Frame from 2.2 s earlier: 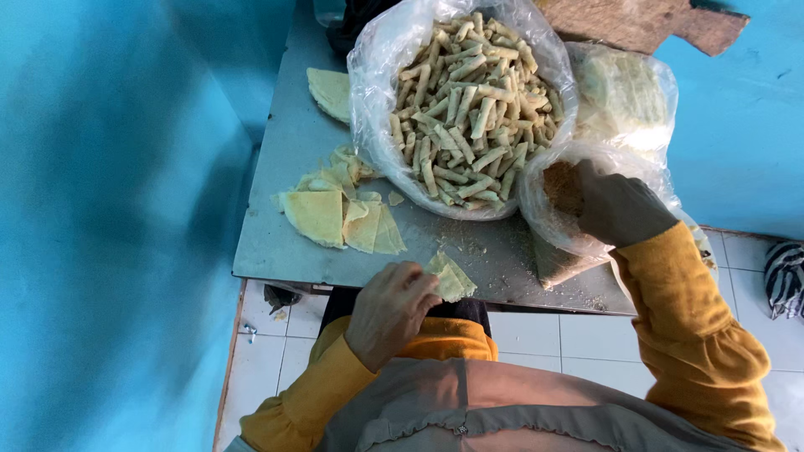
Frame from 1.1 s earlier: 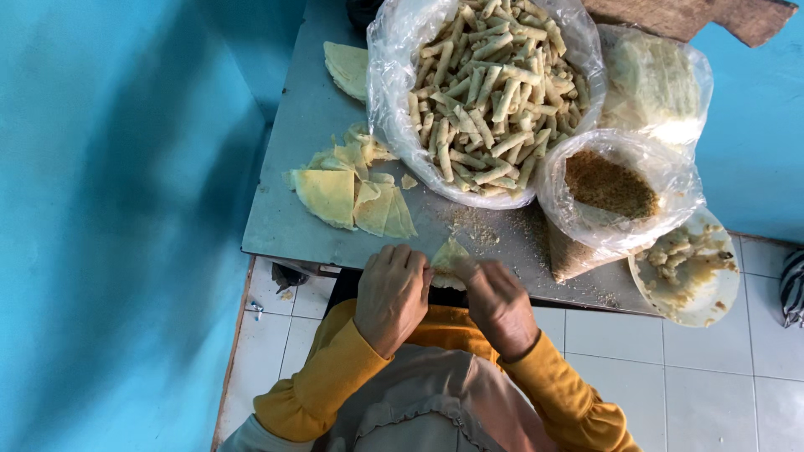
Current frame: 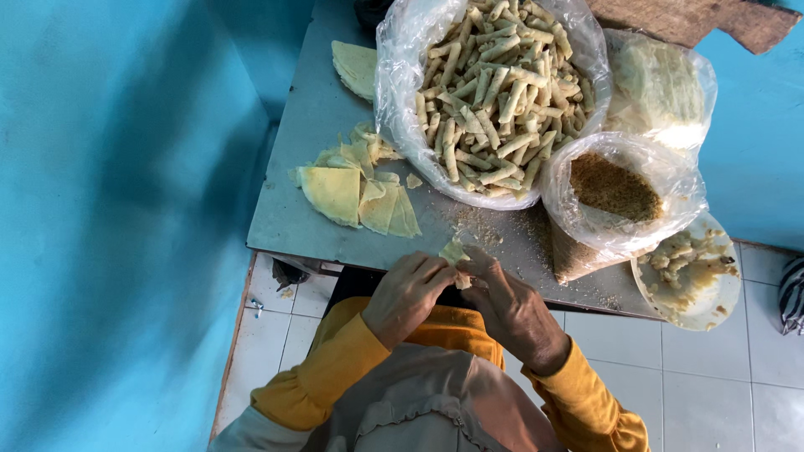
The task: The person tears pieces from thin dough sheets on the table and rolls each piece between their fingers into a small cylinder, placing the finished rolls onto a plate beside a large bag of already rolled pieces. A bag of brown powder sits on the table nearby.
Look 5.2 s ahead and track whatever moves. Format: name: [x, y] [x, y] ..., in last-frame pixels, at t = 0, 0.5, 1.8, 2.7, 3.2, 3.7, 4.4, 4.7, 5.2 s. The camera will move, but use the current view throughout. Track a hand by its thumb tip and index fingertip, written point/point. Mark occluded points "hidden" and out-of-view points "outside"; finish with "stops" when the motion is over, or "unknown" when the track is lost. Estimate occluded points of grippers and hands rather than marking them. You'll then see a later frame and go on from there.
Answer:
thin triangular dough piece: [456, 261] [452, 253] [453, 251] [448, 238] [450, 241] hidden hidden hidden hidden
thin triangular dough piece: [378, 208] [378, 208] [378, 208] [384, 209] [391, 219] [416, 239] [468, 235] [456, 257] [459, 263]
left hand: [442, 284]/[452, 274] [440, 283]/[447, 261] [441, 281]/[442, 259] [378, 198]/[377, 195] [379, 199]/[378, 185] [403, 219]/[405, 206] [436, 248]/[445, 237] [438, 257]/[442, 235] [440, 291]/[441, 270]
right hand: [472, 292]/[470, 253] [468, 266]/[464, 238] [472, 275]/[463, 240] [462, 249]/[467, 210] [478, 263]/[460, 223] [544, 170]/[543, 138] [477, 255]/[502, 199] [476, 254]/[477, 203] [629, 305]/[636, 269]

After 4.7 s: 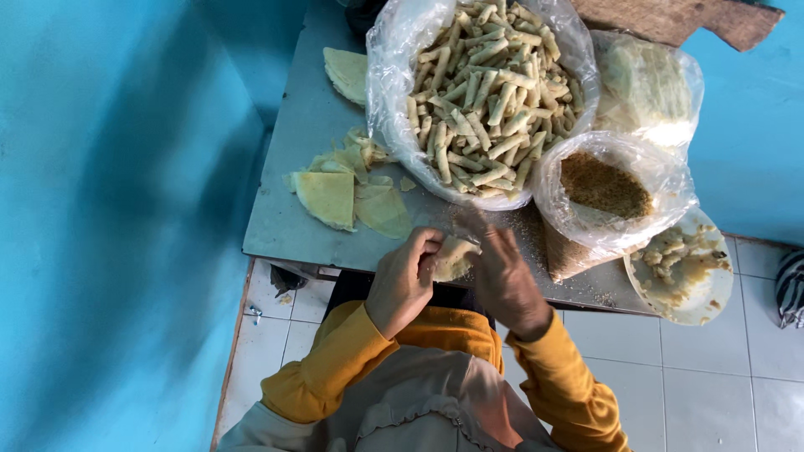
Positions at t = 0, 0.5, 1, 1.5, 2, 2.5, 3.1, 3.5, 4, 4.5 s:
left hand: [435, 258]/[438, 236] [437, 292]/[438, 272] [428, 292]/[434, 275] [429, 286]/[438, 272] [436, 287]/[446, 269] [427, 291]/[442, 280] [421, 292]/[436, 279] [422, 291]/[434, 280] [416, 287]/[428, 278] [417, 284]/[423, 275]
right hand: [473, 254]/[472, 204] [624, 302]/[630, 266] [631, 313]/[635, 285] [493, 284]/[477, 267] [498, 277]/[480, 253] [495, 271]/[464, 248] [461, 277]/[440, 232] [472, 255]/[445, 251] [473, 283]/[446, 256] [578, 191]/[575, 175]

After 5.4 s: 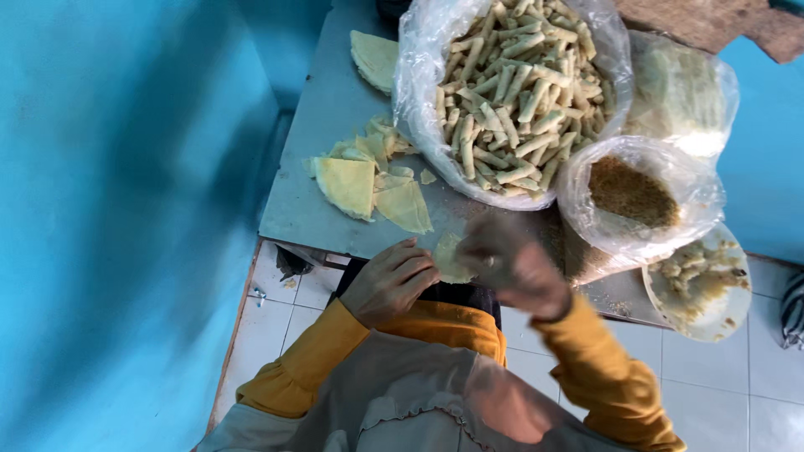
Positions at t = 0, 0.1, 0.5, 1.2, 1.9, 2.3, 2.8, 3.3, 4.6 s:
thin triangular dough piece: [452, 260] [446, 261] [455, 258] [456, 254] [454, 261] [450, 248] [447, 246] [449, 244] hidden
thin triangular dough piece: [404, 207] [404, 207] [404, 207] [404, 207] [404, 207] [404, 207] [404, 207] [404, 207] [446, 241]
left hand: [430, 281]/[433, 274] [431, 284]/[435, 273] [431, 279]/[433, 274] [439, 284]/[445, 269] [447, 268]/[448, 258] [441, 261]/[443, 256] [433, 269]/[438, 255] [442, 264]/[441, 249] [423, 270]/[440, 246]
right hand: [498, 261]/[466, 233] [447, 268]/[454, 252] [472, 284]/[476, 262] [478, 287]/[465, 276] [470, 259]/[465, 213] [474, 263]/[464, 221] [466, 264]/[462, 235] [467, 253]/[463, 236] [510, 215]/[510, 212]

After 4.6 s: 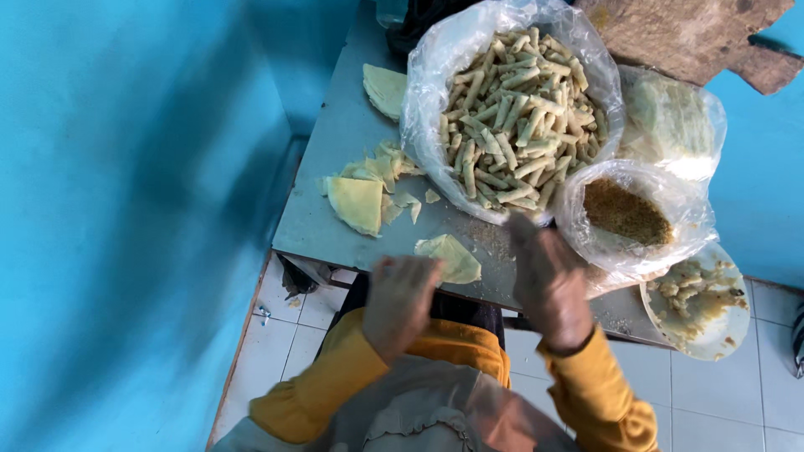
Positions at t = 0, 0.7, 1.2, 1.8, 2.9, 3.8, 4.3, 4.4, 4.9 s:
thin triangular dough piece: [450, 259] [457, 265] [452, 276] [454, 275] [450, 278] hidden hidden hidden hidden
white plate with paste: [695, 300] [695, 300] [695, 300] [689, 307] [639, 381] [466, 301] [469, 304] [468, 302] [476, 316]
left hand: [427, 288]/[444, 264] [385, 222]/[393, 195] [427, 301]/[433, 285] [431, 300]/[437, 285] [444, 352]/[448, 325] [411, 305]/[426, 301] [420, 317]/[427, 312] [420, 317]/[428, 316] [418, 325]/[434, 317]
right hand: [512, 235]/[511, 232] [486, 281]/[486, 252] [681, 325]/[666, 299] [676, 300]/[658, 281] outside/[761, 432] [525, 308]/[494, 263] [539, 314]/[499, 287] [528, 323]/[489, 296] [525, 327]/[478, 296]

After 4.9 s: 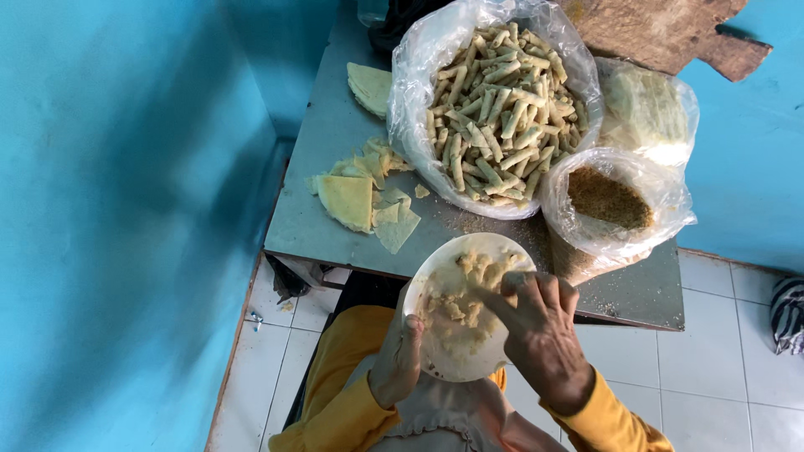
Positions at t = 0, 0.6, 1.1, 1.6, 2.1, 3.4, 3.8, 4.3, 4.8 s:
left hand: [413, 320]/[428, 312] [408, 313]/[414, 323] [405, 309]/[417, 309] [408, 316]/[421, 319] [401, 312]/[412, 320] [414, 315]/[434, 294] [409, 312]/[429, 295] [412, 312]/[422, 319] [394, 297]/[401, 310]
right hand: [517, 316]/[471, 287] [538, 329]/[494, 291] [516, 334]/[470, 319] [548, 323]/[492, 294] [547, 332]/[501, 303] [515, 345]/[480, 302] [523, 350]/[484, 322] [564, 346]/[508, 311] [562, 345]/[509, 310]

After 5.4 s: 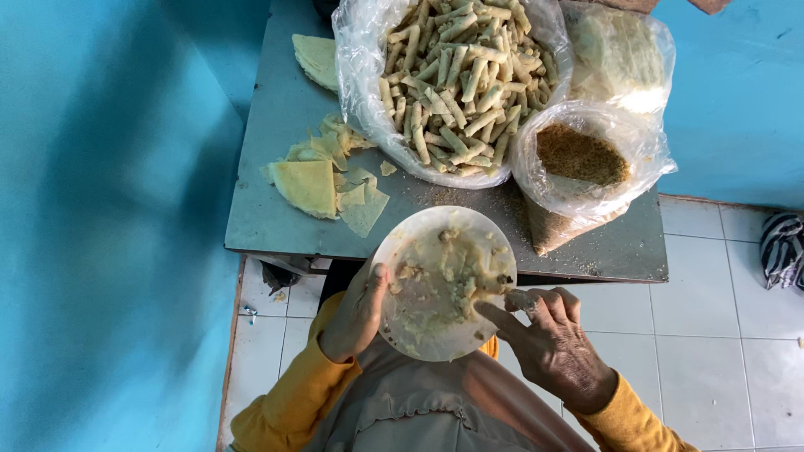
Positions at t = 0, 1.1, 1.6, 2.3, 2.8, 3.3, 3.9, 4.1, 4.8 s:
thin triangular dough piece: hidden [423, 242] [423, 242] [423, 242] [429, 242] [430, 243] [440, 241] [439, 242] [433, 241]
white plate with paste: [443, 284] [635, 254] [659, 231] [651, 237] stops
left hand: [376, 270]/[395, 269] [624, 241]/[609, 205] [592, 312]/[567, 277] [433, 283]/[437, 260] [401, 267]/[405, 249] [412, 266]/[413, 251] [415, 266]/[419, 251] [415, 267]/[419, 253] [407, 264]/[409, 249]
right hand: [514, 332]/[485, 308] [593, 325]/[597, 314] [623, 299]/[624, 287] [620, 292]/[633, 283] [548, 293]/[536, 271] [456, 251]/[436, 221] [462, 240]/[450, 221] [464, 244]/[436, 217] [589, 158]/[577, 147]

